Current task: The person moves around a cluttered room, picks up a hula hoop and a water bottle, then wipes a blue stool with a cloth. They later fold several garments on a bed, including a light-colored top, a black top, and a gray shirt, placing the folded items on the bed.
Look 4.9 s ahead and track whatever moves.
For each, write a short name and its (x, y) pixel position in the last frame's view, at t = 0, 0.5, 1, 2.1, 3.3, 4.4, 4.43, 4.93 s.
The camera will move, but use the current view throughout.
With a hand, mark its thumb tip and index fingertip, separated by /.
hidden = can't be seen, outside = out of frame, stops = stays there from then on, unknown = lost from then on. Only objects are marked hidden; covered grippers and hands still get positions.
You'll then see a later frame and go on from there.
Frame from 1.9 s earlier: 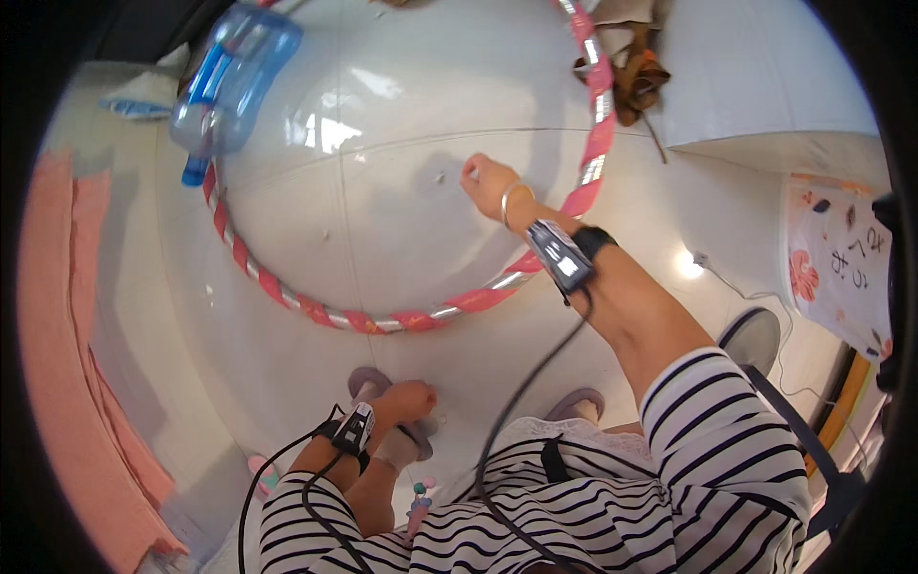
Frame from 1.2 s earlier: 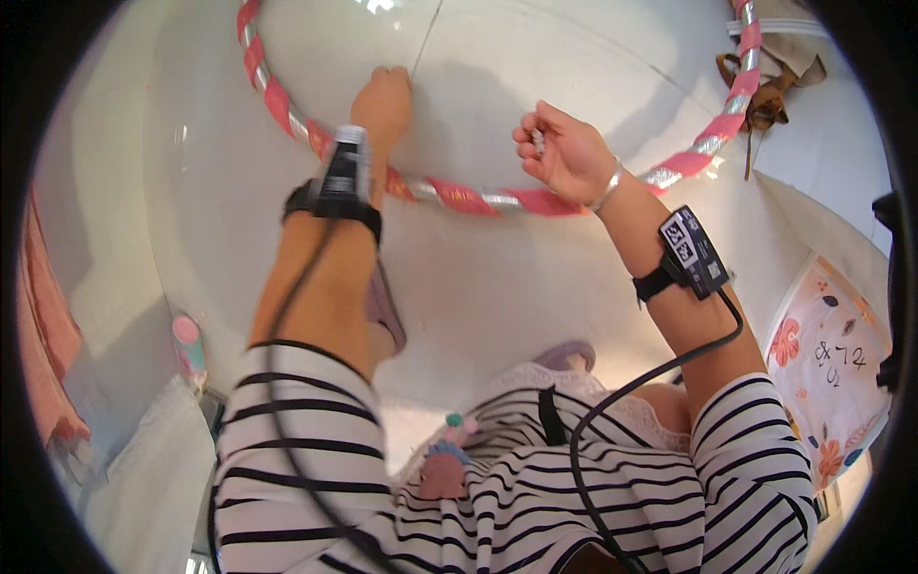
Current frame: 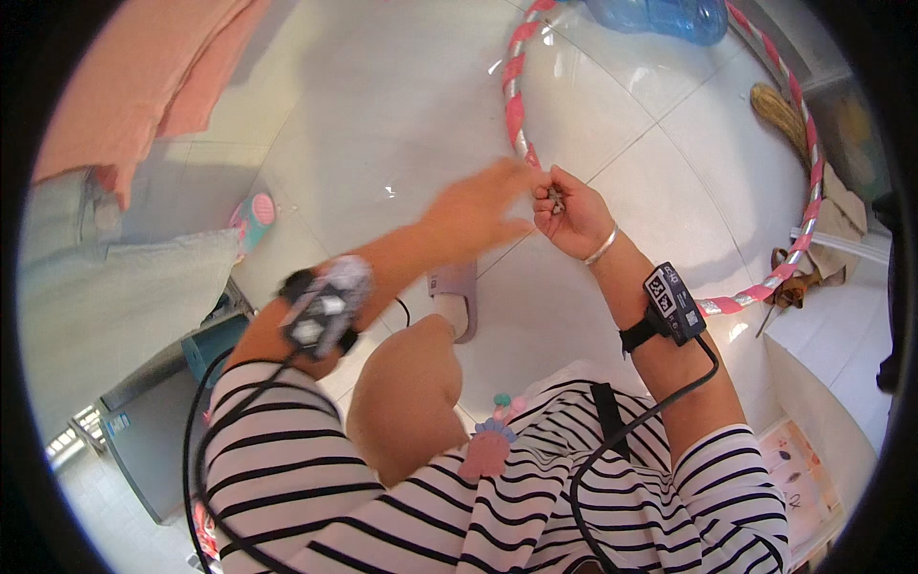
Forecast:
handful of small metal bits: (555, 199) (618, 164) (463, 185) (460, 180) hidden hidden hidden hidden
left hand: (521, 221)/(535, 186) (238, 410)/(233, 407) (323, 221)/(314, 213) (338, 205)/(338, 204) (667, 379)/(688, 413) (555, 428)/(533, 440) (554, 432)/(534, 444) (530, 419)/(515, 429)
right hand: (555, 166)/(546, 180) (598, 133)/(602, 146) (452, 168)/(451, 174) (453, 162)/(452, 168) (658, 509)/(659, 494) (550, 526)/(546, 525) (554, 524)/(552, 523) (586, 509)/(596, 509)

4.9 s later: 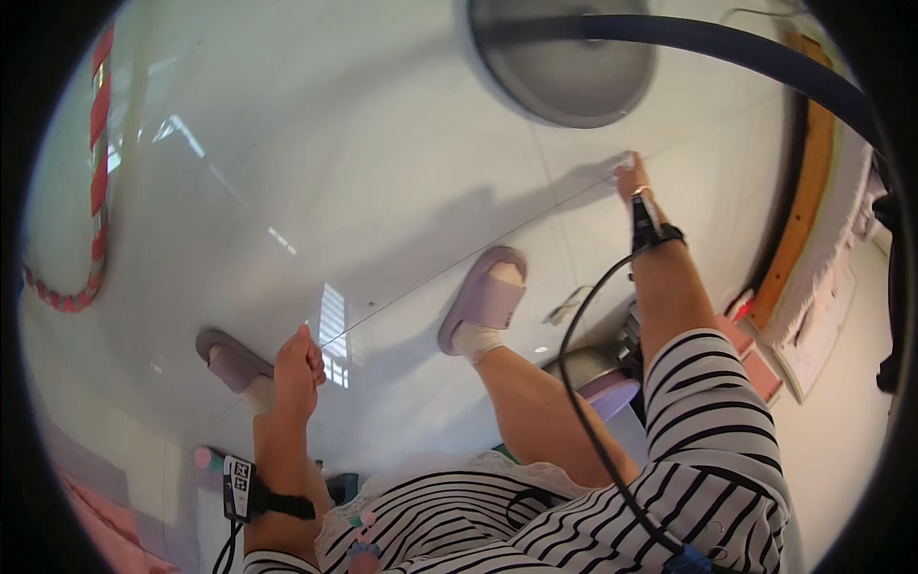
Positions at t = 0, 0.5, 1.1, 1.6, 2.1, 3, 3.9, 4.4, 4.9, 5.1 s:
left hand: (301, 326)/(305, 356) (275, 366)/(288, 392) unknown
right hand: (613, 179)/(621, 161) (425, 256)/(422, 247) unknown

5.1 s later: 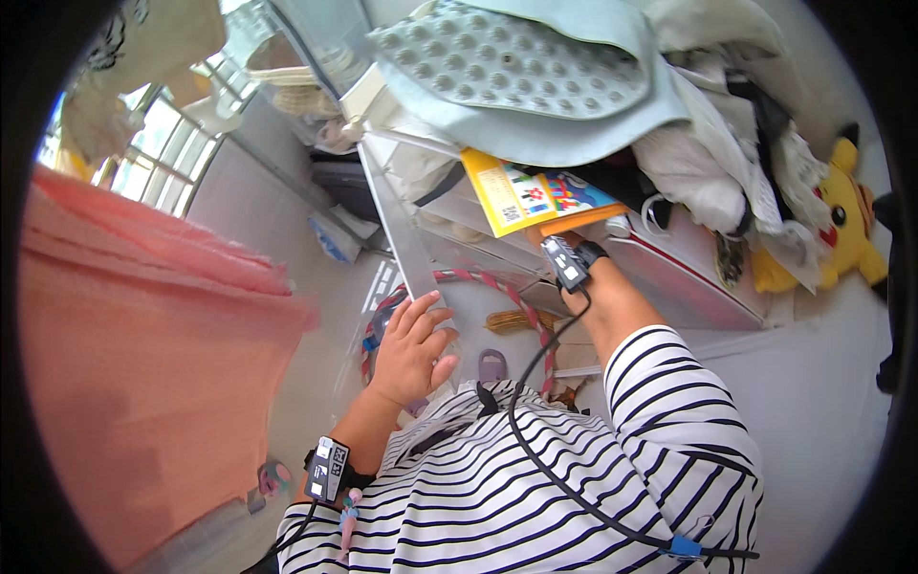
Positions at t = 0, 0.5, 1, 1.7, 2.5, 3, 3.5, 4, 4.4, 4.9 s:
large blue water bottle: (379, 330) (379, 330) (379, 330) (379, 330) (379, 330) (379, 330) (416, 316) (327, 280) (310, 260) (327, 275)
translucent plastic cabinet door: (397, 222) (399, 230) (450, 221) (462, 213) stops
left hand: (462, 355)/(452, 338) (453, 366)/(445, 342) (535, 312)/(560, 276) (408, 414)/(397, 402) (348, 499)/(345, 497) (339, 482)/(338, 479) (330, 495)/(332, 497) (328, 476)/(332, 477) (339, 513)/(344, 514) (306, 437)/(308, 436)
right hand: (522, 194)/(528, 192) (500, 202)/(504, 179) (549, 257)/(558, 224) (504, 318)/(491, 303) (417, 364)/(416, 354) (376, 341)/(372, 337) (373, 337)/(368, 330) (322, 288)/(319, 266) (310, 277)/(312, 251) (522, 438)/(531, 441)

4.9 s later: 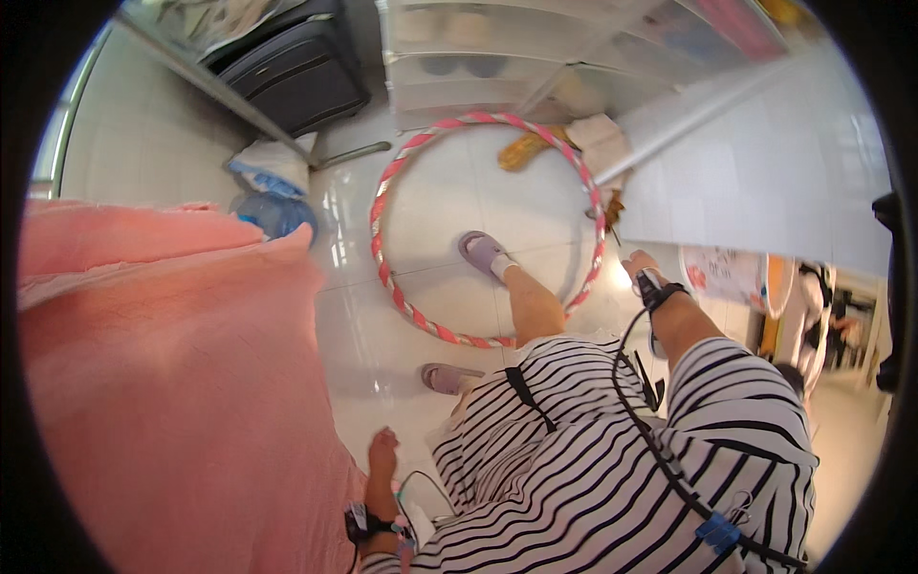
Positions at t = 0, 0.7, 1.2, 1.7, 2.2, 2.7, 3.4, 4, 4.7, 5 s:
pink and silver hula hoop: (488, 230) (488, 230) (515, 258) (520, 228) (507, 240) (499, 226) (386, 110) (309, 86) (330, 80) (330, 80)
left hand: (391, 434)/(391, 430) (394, 496)/(393, 494) (411, 486)/(407, 482) (387, 439)/(335, 423) (347, 409)/(326, 406) (497, 224)/(490, 179) (250, 34)/(252, 4) outside outside (475, 125)/(509, 74)
right hand: (619, 264)/(627, 263) (539, 331)/(547, 335) (561, 345)/(554, 346) (711, 230)/(675, 229) (679, 189)/(647, 201) (702, 252)/(691, 215) (523, 67)/(517, 36) outside (629, 217)/(638, 200) (654, 226)/(654, 227)

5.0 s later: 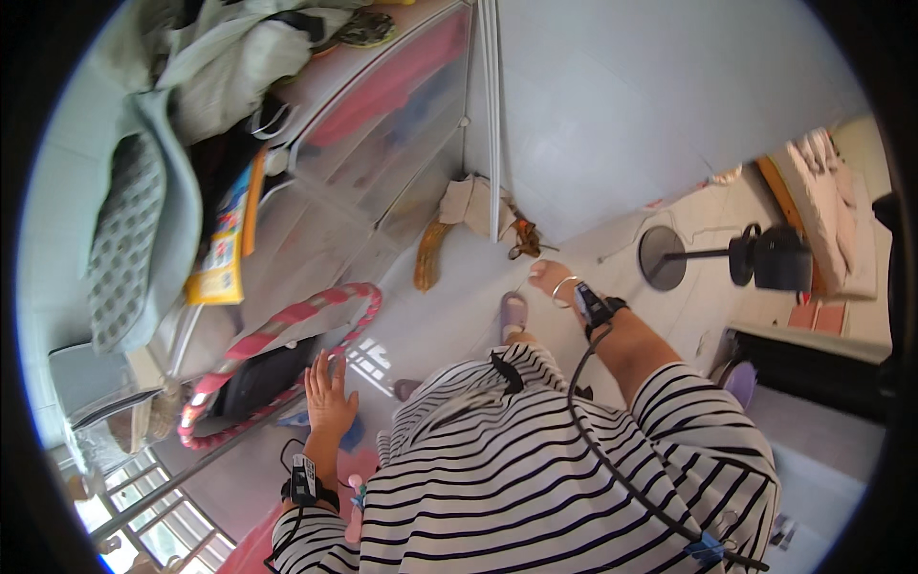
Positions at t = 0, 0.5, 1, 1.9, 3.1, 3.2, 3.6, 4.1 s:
beige cloth bag with brown trim: (480, 210) (480, 210) (474, 206) (566, 229) (521, 182) (539, 121) (441, 92) outside
left hand: (351, 394)/(336, 358) (398, 415)/(388, 410) (401, 412)/(394, 408) (492, 206)/(469, 188) (436, 181)/(463, 184) (395, 178)/(431, 189) (409, 116)/(409, 119) outside
right hand: (529, 279)/(536, 269) (518, 240)/(525, 229) (505, 216)/(509, 216) (610, 268)/(607, 260) (538, 152)/(523, 142) (543, 116)/(530, 108) (528, 133)/(502, 131) (627, 257)/(621, 260)

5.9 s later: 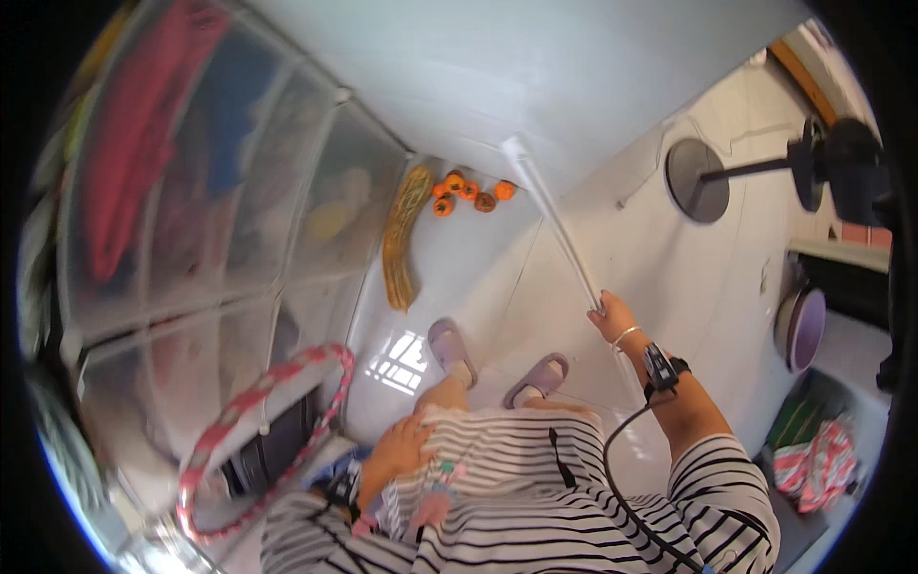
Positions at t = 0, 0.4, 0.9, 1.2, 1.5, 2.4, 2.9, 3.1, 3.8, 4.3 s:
long white plastic strips: (581, 273) (646, 279) (228, 349) (133, 433) (84, 408) hidden (147, 490) (115, 446) (84, 436) hidden
left hand: (432, 454)/(433, 428) (401, 506)/(389, 484) (355, 556)/(347, 544) (318, 565)/(302, 554) (230, 544)/(217, 540) unknown
right hand: (589, 307)/(598, 302) (555, 385)/(558, 372) (255, 523)/(248, 509) (171, 552)/(168, 545) unknown

